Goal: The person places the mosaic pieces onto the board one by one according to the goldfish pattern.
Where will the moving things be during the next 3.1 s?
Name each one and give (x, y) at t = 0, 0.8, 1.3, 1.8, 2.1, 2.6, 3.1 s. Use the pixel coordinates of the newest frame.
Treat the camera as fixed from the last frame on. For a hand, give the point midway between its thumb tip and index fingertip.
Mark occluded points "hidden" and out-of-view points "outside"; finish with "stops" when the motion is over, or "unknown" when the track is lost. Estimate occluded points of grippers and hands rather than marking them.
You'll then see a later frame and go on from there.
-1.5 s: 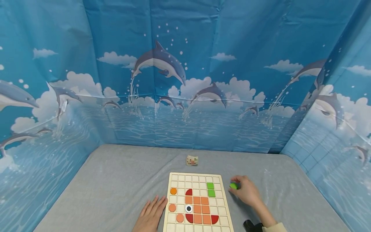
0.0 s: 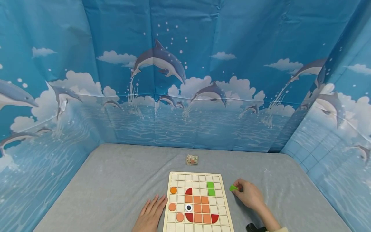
green quarter-circle mosaic piece: (234, 188) (221, 192) stops
right hand: (239, 190) (227, 190) stops

